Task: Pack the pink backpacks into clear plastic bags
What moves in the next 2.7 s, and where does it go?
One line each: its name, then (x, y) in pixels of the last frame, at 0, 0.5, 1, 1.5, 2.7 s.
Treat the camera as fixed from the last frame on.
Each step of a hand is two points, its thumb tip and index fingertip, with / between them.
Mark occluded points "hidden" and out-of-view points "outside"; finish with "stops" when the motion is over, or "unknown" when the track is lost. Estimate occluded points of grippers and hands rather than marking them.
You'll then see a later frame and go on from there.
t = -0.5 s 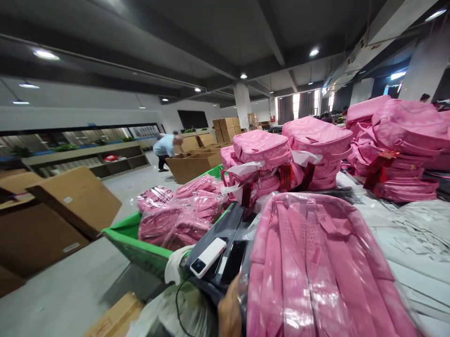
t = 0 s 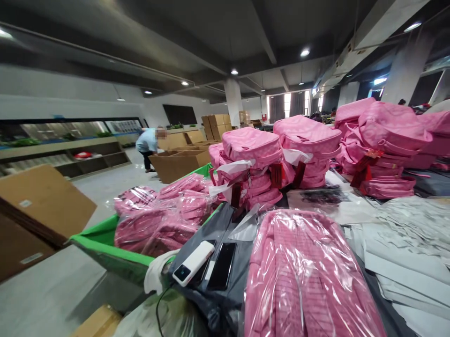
pink backpack: (310, 265) (312, 253) (326, 255) stops
clear plastic bag with black print: (311, 266) (311, 261) (322, 290) (329, 276) (324, 279)

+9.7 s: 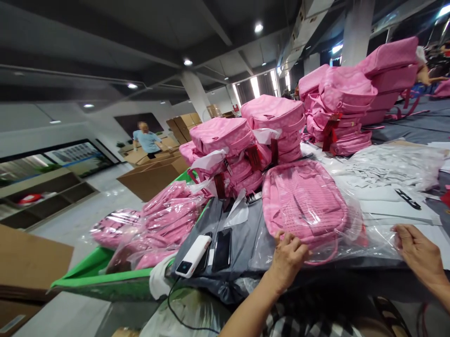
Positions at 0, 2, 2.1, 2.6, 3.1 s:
clear plastic bag with black print: (313, 217) (306, 210) (305, 210) stops
left hand: (311, 249)/(305, 250) (309, 233)/(301, 240) (309, 233)/(301, 240) (309, 232)/(302, 240) (305, 233)/(301, 242)

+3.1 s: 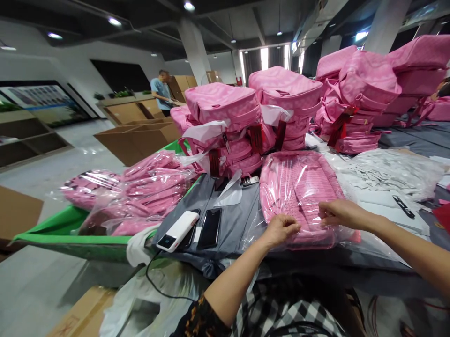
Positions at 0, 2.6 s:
left hand: (302, 226)/(296, 234) (282, 223)/(277, 225)
right hand: (321, 222)/(325, 215) (310, 226)/(322, 229)

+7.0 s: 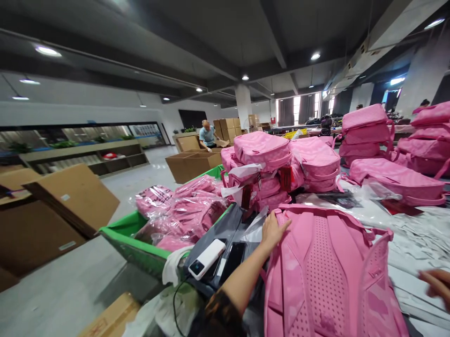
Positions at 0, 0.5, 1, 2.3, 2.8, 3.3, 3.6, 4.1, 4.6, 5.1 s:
pink camouflage backpack: (327, 276) (322, 263) (316, 257) (321, 276) (322, 269) (320, 265) (323, 266) (324, 268) (319, 261) (316, 271)
left hand: (289, 223)/(278, 216) (270, 207)/(267, 217) (261, 209)/(262, 220) (287, 198)/(283, 207) (326, 223)/(330, 221) (359, 233)/(357, 234) (364, 227)/(364, 215) (345, 280)/(360, 283) (323, 281)/(320, 295) (297, 222)/(297, 211)

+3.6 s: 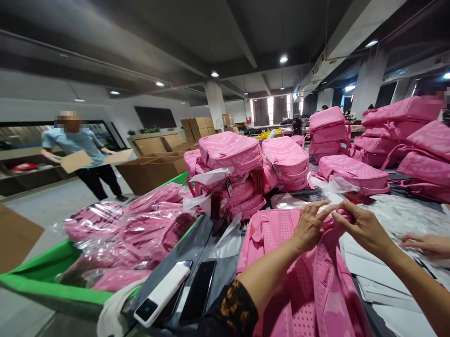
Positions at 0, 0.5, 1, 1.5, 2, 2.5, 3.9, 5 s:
pink camouflage backpack: (295, 279) (296, 282) (292, 271) (292, 280) (301, 313) (297, 282) (292, 261) (295, 283)
left hand: (332, 227)/(332, 215) (317, 291)/(331, 290) (295, 299)/(293, 315) (271, 228)/(270, 216) (271, 230)/(271, 233) (298, 249)/(291, 233) (291, 239)/(288, 229) (312, 300)/(307, 295)
right hand: (334, 211)/(343, 218) (314, 201)/(321, 205) (290, 218)/(294, 209) (298, 224)/(296, 217) (296, 234)/(296, 233) (294, 223)/(292, 221) (271, 217)/(270, 218) (291, 325)/(293, 327)

